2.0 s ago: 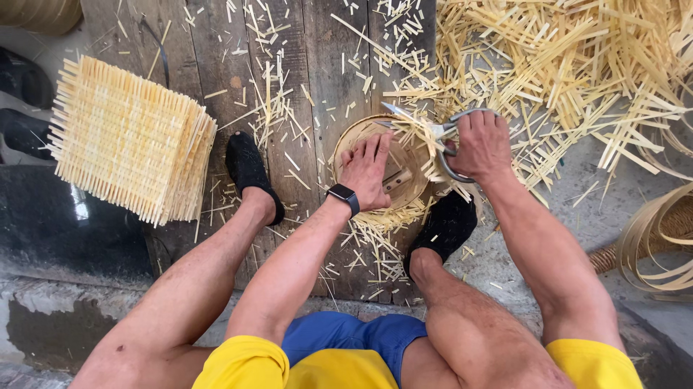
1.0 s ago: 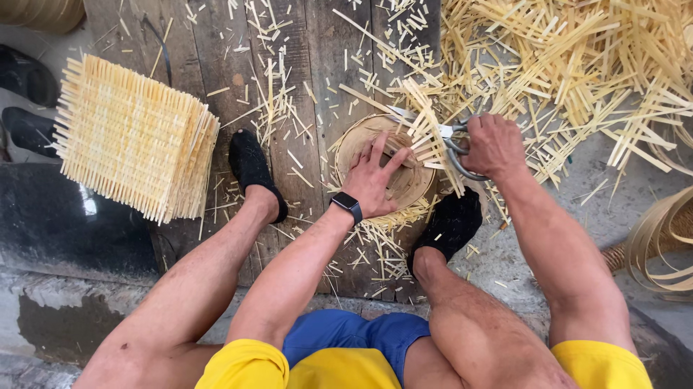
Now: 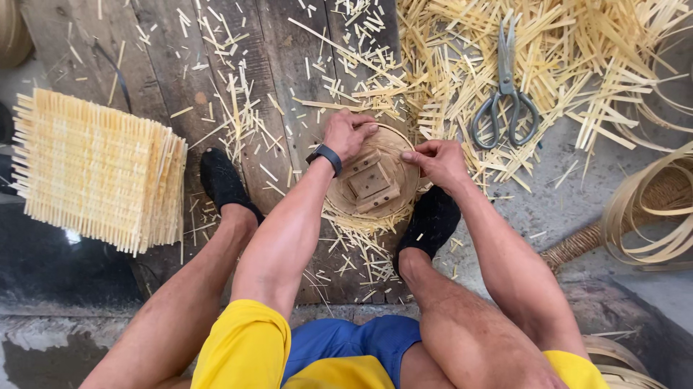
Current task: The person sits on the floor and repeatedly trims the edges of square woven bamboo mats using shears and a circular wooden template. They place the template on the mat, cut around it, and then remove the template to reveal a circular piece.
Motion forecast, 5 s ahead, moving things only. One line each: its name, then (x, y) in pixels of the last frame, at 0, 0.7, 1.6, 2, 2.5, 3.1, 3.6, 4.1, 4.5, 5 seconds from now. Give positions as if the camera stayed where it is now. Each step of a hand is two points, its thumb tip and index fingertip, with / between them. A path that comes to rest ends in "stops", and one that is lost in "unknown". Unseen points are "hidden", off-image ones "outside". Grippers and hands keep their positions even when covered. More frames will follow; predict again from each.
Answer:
round wooden template with handle: (369, 175) (364, 177) (352, 154) (361, 168) (364, 184) (381, 183) (392, 173) (306, 155) (298, 167) (298, 167)
round woven bamboo tray: (368, 176) (367, 176) (359, 152) (369, 143) (376, 150) (338, 153) outside hidden hidden hidden
square woven bamboo mat: (90, 170) (90, 170) (90, 170) (90, 170) (90, 170) (90, 170) (90, 170) (90, 170) (91, 167) (210, 96)
left hand: (374, 129)/(372, 120) (329, 167)/(322, 162) (342, 183)/(347, 183) (335, 180)/(332, 162) (371, 164)/(363, 145) (295, 149)/(304, 151) (292, 72)/(297, 72) (297, 140)/(292, 134) (156, 180)/(126, 173) (250, 167)/(249, 147)
right hand: (404, 156)/(411, 154) (410, 171)/(413, 165) (397, 173)/(396, 178) (415, 159)/(389, 153) (386, 170)/(370, 163) (447, 183)/(417, 157) (461, 179)/(434, 152) (387, 153)/(381, 152) (411, 168)/(406, 168) (413, 147)/(394, 152)

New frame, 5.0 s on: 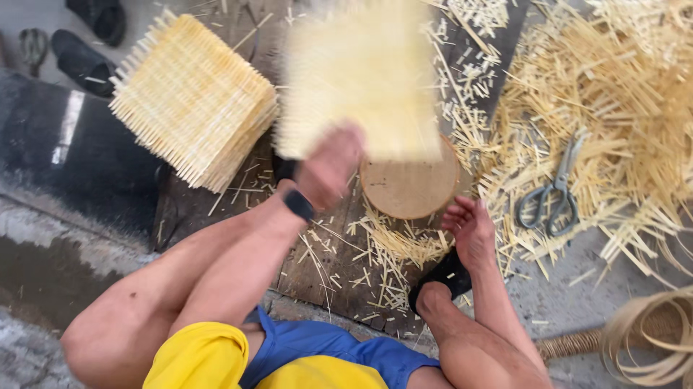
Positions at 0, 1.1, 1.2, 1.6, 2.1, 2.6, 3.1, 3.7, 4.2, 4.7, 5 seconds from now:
square woven bamboo mat: (360, 84) (396, 151) (394, 148) (438, 169) stops
thin bamboo hoop: hidden hidden (683, 339) outside (511, 190) (459, 210) (451, 185) (439, 211) (437, 168) stops
left hand: (350, 156)/(360, 139) (359, 154)/(352, 145) (359, 151)/(347, 137) (433, 149)/(419, 107) (422, 137)/(434, 139) (417, 129)/(393, 151) (394, 123)/(380, 148) (376, 134)/(377, 167) (389, 149)/(387, 138) (388, 152)/(383, 146) (389, 150)/(382, 145)
right hand: (481, 203)/(458, 200) (645, 269)/(668, 287) (657, 281)/(692, 302) (635, 266)/(638, 266) (641, 206)/(602, 193) (538, 161)/(566, 205) (565, 159)/(563, 202) (575, 175)/(544, 209) (491, 181)/(502, 174) (491, 181)/(501, 175) (492, 176)/(502, 173)

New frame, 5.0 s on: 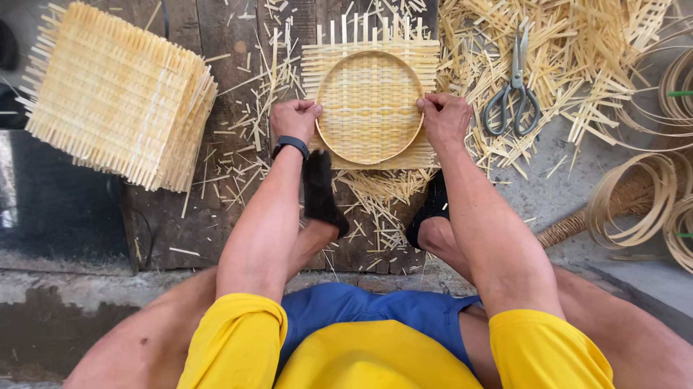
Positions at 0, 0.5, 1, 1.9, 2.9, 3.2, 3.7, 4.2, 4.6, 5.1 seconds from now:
grey metal shears: (516, 83) (516, 83) (516, 83) (516, 83) (516, 83) (516, 83) (490, 93) (494, 122) (430, 132) (467, 133)
round wooden template with handle: hidden hidden hidden hidden hidden (385, 90) (378, 113) (385, 103) (382, 109) (376, 118)
square woven bamboo mat: (370, 103) (370, 103) (371, 101) (372, 105) (372, 112) (396, 96) (389, 110) (393, 96) (387, 103) (384, 114)
thin bamboo hoop: (369, 108) (369, 107) (371, 107) (369, 115) (363, 113) (385, 97) (377, 116) (383, 104) (380, 110) (378, 119)
left hand: (318, 106)/(310, 104) (317, 107)/(310, 104) (352, 70)/(341, 48) (354, 70)/(355, 72) (373, 92)/(358, 68) (363, 128)/(378, 116) (402, 131)/(358, 83) (401, 131)/(385, 69) (401, 133)/(391, 75) (374, 76)/(344, 50)
right hand: (420, 101)/(428, 96) (418, 104)/(426, 98) (363, 173)/(360, 99) (339, 168)/(343, 127) (509, 91)/(517, 102) (531, 115)/(531, 114) (478, 132)/(496, 116) (471, 146)/(481, 147) (414, 143)/(420, 159) (454, 147)/(476, 149)

